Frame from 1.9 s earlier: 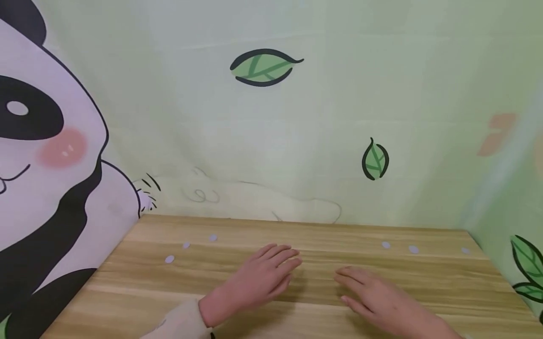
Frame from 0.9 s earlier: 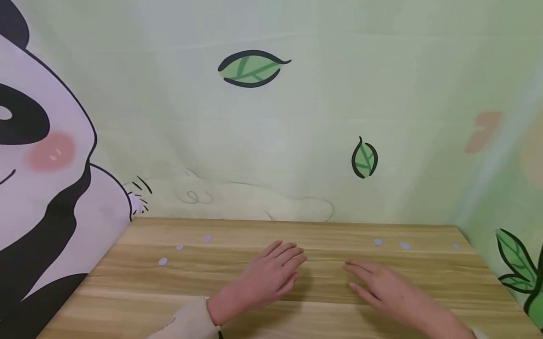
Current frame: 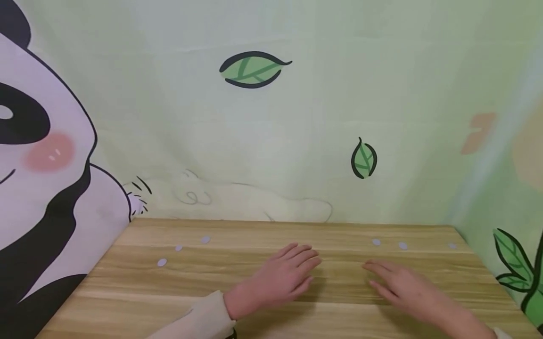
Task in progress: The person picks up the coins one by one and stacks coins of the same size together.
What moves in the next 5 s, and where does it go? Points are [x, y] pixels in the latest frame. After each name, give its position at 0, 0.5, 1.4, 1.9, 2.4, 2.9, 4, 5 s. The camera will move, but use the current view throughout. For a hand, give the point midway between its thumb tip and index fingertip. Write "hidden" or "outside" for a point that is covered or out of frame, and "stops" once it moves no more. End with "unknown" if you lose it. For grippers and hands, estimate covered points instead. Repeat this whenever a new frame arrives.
left hand: [310, 260] [326, 260] [346, 253] [352, 244] [356, 243] [361, 243] [369, 234] [383, 238]
right hand: [355, 266] [360, 259] [377, 253] [384, 251] [388, 249] [390, 249] [395, 241] [396, 240]

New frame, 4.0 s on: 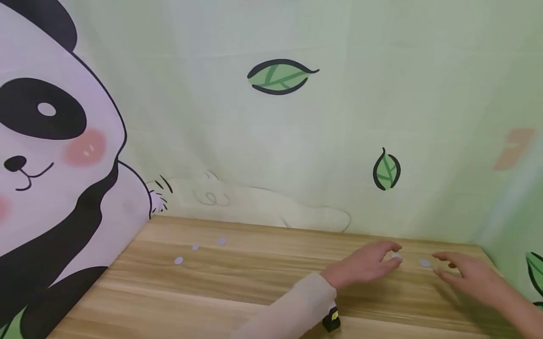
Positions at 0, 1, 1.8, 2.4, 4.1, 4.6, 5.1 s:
large silver coin: [425, 263] [425, 263] [425, 262] [422, 266] [412, 270] [400, 270] [383, 271]
left hand: [388, 246] [403, 252] [405, 256] [405, 258] [394, 262] [383, 261] [369, 262]
right hand: [416, 255] [416, 254] [412, 255] [409, 258] [400, 263] [388, 263] [373, 264]

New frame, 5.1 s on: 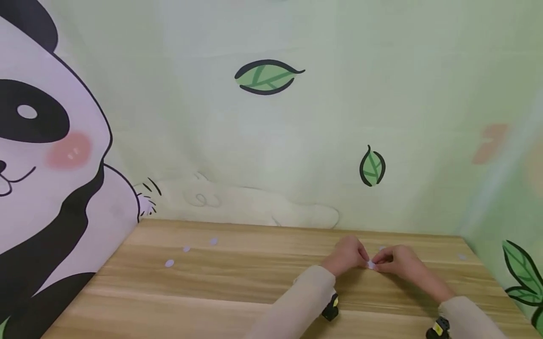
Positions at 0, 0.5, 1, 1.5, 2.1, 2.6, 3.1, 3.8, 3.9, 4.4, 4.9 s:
large silver coin: [371, 265] [349, 264] [342, 264] [343, 264] [343, 264] [343, 264] [338, 265] [317, 271] [317, 271] [314, 271] [302, 274]
left hand: [358, 256] [338, 256] [333, 256] [332, 256] [332, 257] [333, 256] [327, 258] [309, 260] [308, 263] [307, 262] [295, 264]
right hand: [361, 258] [342, 257] [337, 257] [336, 258] [337, 259] [338, 258] [332, 260] [313, 262] [313, 264] [312, 263] [301, 265]

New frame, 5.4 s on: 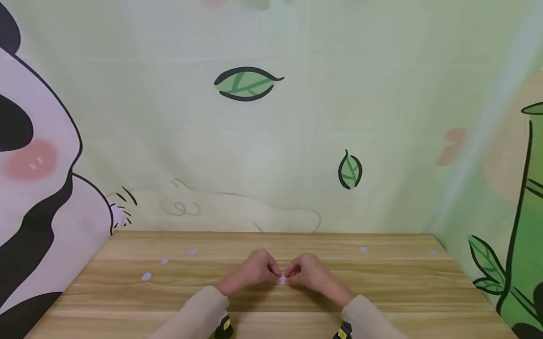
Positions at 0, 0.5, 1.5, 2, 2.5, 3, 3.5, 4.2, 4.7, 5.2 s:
left hand: [277, 271] [275, 271] [273, 271] [272, 273] [270, 271] [235, 251] [211, 238] [199, 238] [196, 244] [196, 246]

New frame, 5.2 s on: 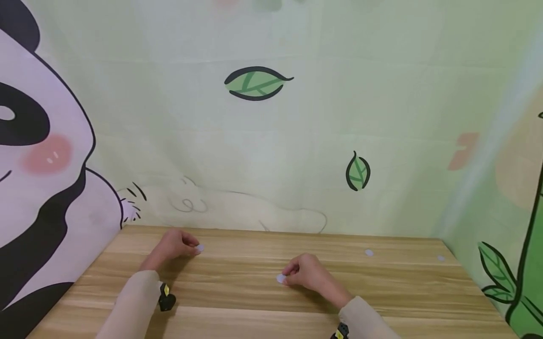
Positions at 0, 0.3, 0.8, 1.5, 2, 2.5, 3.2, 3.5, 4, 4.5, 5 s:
large silver coin: [199, 248] [200, 248] [201, 248] [202, 249] [203, 249] [209, 250] [220, 250] [226, 249] [229, 252] [242, 254] [246, 255]
left hand: [203, 242] [204, 242] [204, 243] [204, 243] [205, 243] [212, 244] [220, 244] [225, 245] [230, 247] [241, 248] [244, 249]

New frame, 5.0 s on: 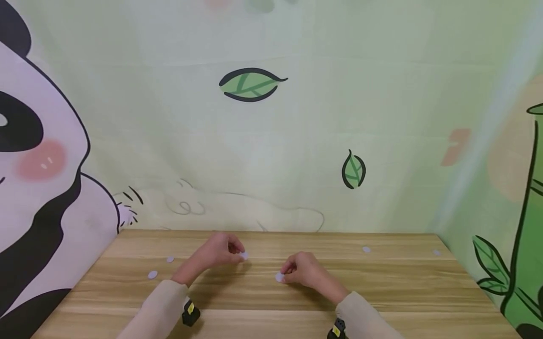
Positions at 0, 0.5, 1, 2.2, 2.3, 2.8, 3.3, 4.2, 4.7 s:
large silver coin: [244, 255] [248, 255] [255, 256] [267, 265] [269, 266] [274, 271] [278, 274] stops
left hand: [243, 249] [245, 249] [252, 250] [264, 258] [266, 259] [270, 263] [274, 267] stops

